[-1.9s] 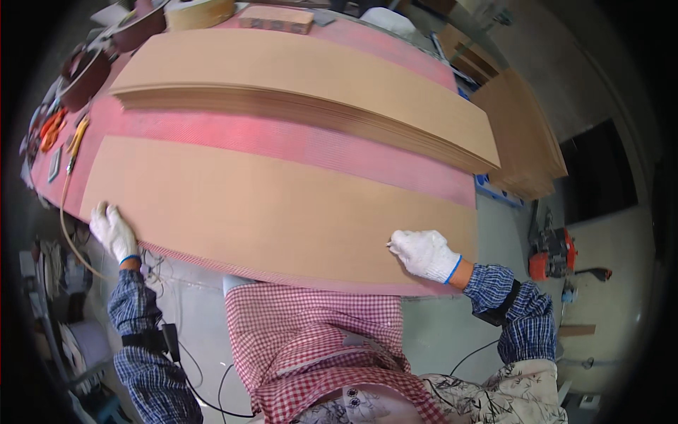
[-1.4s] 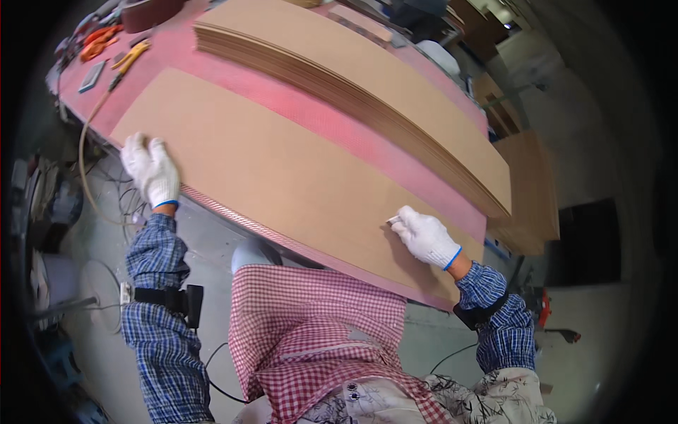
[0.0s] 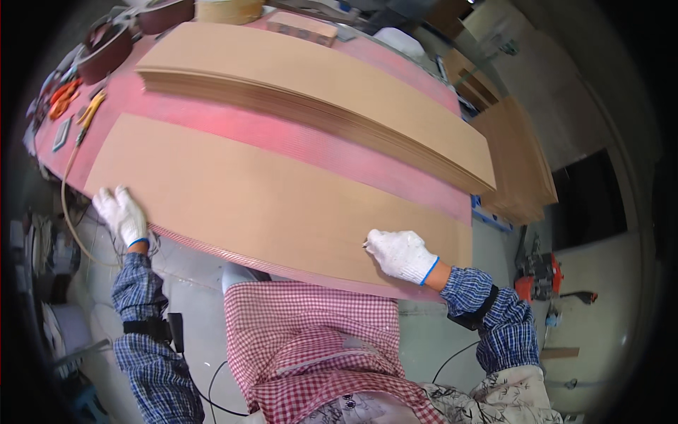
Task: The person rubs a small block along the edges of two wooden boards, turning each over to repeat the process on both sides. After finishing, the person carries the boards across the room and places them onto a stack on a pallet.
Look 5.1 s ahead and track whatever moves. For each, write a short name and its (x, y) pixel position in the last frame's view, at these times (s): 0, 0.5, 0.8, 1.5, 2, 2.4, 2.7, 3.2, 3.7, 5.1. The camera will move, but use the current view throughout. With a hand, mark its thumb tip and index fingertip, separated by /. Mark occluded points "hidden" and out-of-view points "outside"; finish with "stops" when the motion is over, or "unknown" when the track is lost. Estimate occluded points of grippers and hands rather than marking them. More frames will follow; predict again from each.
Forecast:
small sanding block: (367, 245) (214, 188) (145, 166) (152, 171) (383, 238) (480, 270) (474, 275) (454, 270) (306, 230) (470, 280)
left hand: (121, 187)/(108, 187) (134, 188)/(117, 185) (141, 191)/(121, 188) (134, 190)/(119, 187) (123, 189)/(109, 186) (121, 198)/(107, 192) (119, 196)/(107, 188) (116, 198)/(107, 193) (126, 201)/(117, 196) (116, 206)/(118, 191)
right hand: (371, 250)/(381, 246) (217, 190)/(227, 184) (144, 164)/(155, 157) (153, 169)/(162, 163) (391, 245)/(393, 239) (484, 274)/(486, 273) (477, 279)/(480, 277) (458, 274)/(457, 271) (320, 233)/(320, 230) (475, 285)/(477, 283)

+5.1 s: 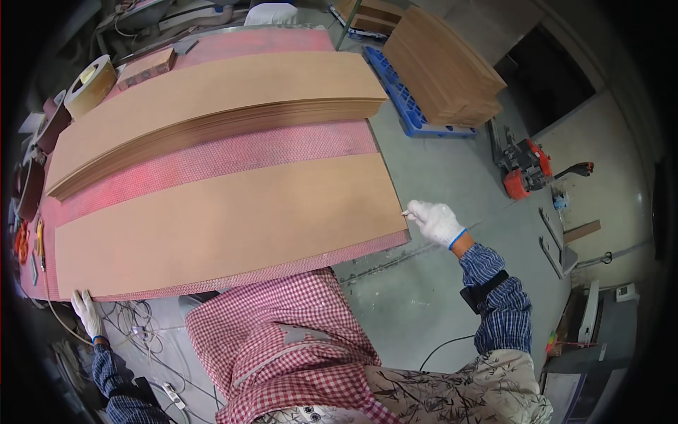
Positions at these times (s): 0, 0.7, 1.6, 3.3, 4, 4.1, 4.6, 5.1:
small sanding block: (406, 213) (371, 222) (175, 259) (140, 264) (281, 214) (304, 207) (338, 198) (367, 191)
left hand: (86, 300)/(80, 287) (91, 298)/(79, 292) (93, 289)/(80, 291) (93, 288)/(79, 288) (90, 280)/(80, 281) (90, 276)/(80, 277) (87, 276)/(79, 277) (167, 183)/(156, 170)
right hand: (414, 217)/(415, 214) (379, 225)/(377, 221) (182, 261)/(185, 253) (140, 264)/(144, 255) (298, 216)/(295, 211) (316, 208)/(314, 204) (382, 196)/(384, 193) (371, 196)/(375, 198)

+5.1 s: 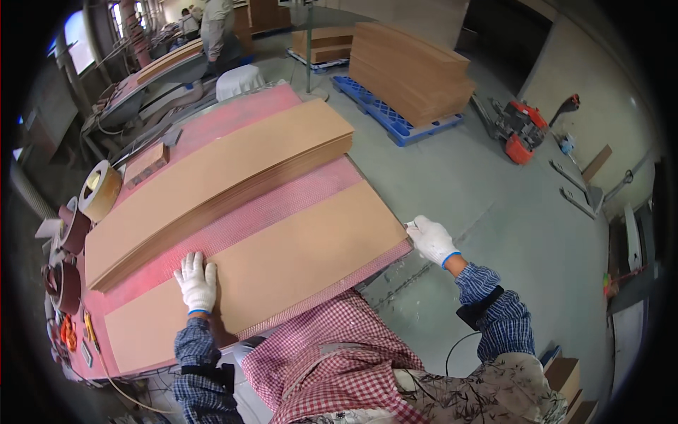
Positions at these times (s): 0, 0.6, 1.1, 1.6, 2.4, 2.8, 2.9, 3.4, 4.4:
long wooden board: (265, 273) (265, 273) (265, 273) (265, 273) (264, 294) (252, 289) (255, 284) (259, 296) (239, 296)
small sanding block: (409, 226) (412, 222) (390, 234) (387, 239) hidden hidden hidden hidden hidden
left hand: (210, 267)/(196, 256) (215, 268)/(204, 258) (216, 270)/(204, 260) (215, 269)/(204, 260) (226, 287)/(209, 276) (196, 368)/(179, 378) (198, 373)/(193, 377) (203, 358)/(213, 356) (158, 323)/(166, 315)
right hand: (414, 230)/(419, 231) (419, 223)/(416, 222) (402, 236)/(396, 235) (400, 237)/(394, 237) (420, 228)/(420, 229) (418, 217)/(419, 216) (413, 213)/(415, 213) (422, 219)/(426, 220) (428, 182)/(436, 191)

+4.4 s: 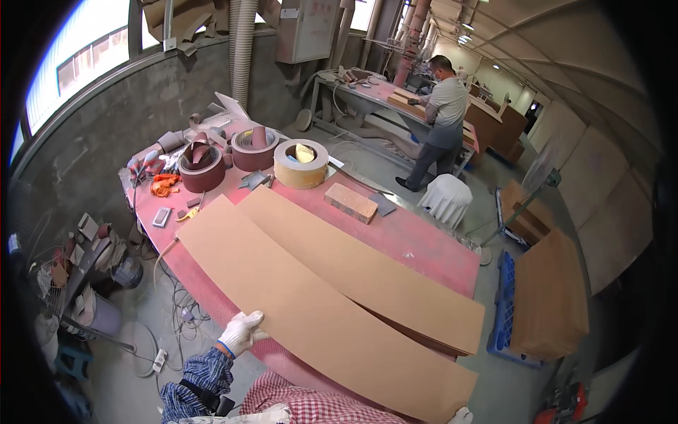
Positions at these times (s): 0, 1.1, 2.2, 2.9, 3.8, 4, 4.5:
long wooden board: (307, 318) (362, 277) (342, 261) (342, 261) hidden hidden hidden
small sanding block: hidden hidden (204, 245) hidden hidden hidden (191, 228)
bundle of wooden boards: (371, 276) (371, 276) (371, 276) (371, 276) (373, 283) (375, 288) (336, 296)
left hand: (261, 313)/(268, 308) (306, 260)/(300, 273) (203, 245)/(202, 248) (200, 232)/(196, 230) (227, 207)/(219, 216) (223, 215)/(215, 225) (208, 244)/(203, 252)
right hand: (467, 408)/(465, 411) (491, 340)/(491, 338) (362, 371)/(370, 369) (373, 380)/(370, 385) (481, 345)/(483, 353) (482, 338)/(482, 348) (487, 349)/(485, 357)

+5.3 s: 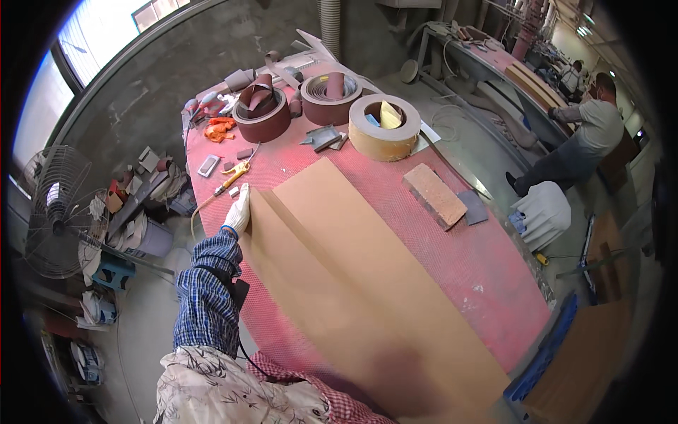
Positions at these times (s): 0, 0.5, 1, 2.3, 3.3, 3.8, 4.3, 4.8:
bundle of wooden boards: (334, 313) (287, 323) (294, 320) (347, 381) (333, 374) (334, 370) (333, 371) outside
left hand: (243, 189)/(245, 190) (210, 212)/(234, 221) (212, 203)/(238, 212) (220, 184)/(231, 190) (237, 220)/(241, 222) (239, 222)/(244, 223) (247, 216)/(257, 221) (317, 244)/(326, 253)

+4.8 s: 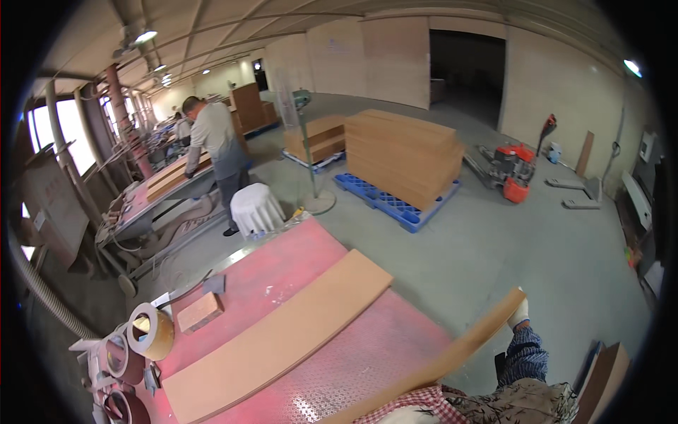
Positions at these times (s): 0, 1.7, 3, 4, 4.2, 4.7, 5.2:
bundle of wooden boards: (434, 369) (552, 300) (615, 340) (623, 314) (624, 304) (602, 380) hidden
left hand: (221, 409)/(231, 405) (498, 169)/(506, 178) (617, 233)/(615, 239) (625, 273)/(619, 269) (620, 272)/(616, 268) (631, 287)/(627, 280) (627, 309)/(624, 303)
right hand: (520, 288)/(511, 291) outside unknown

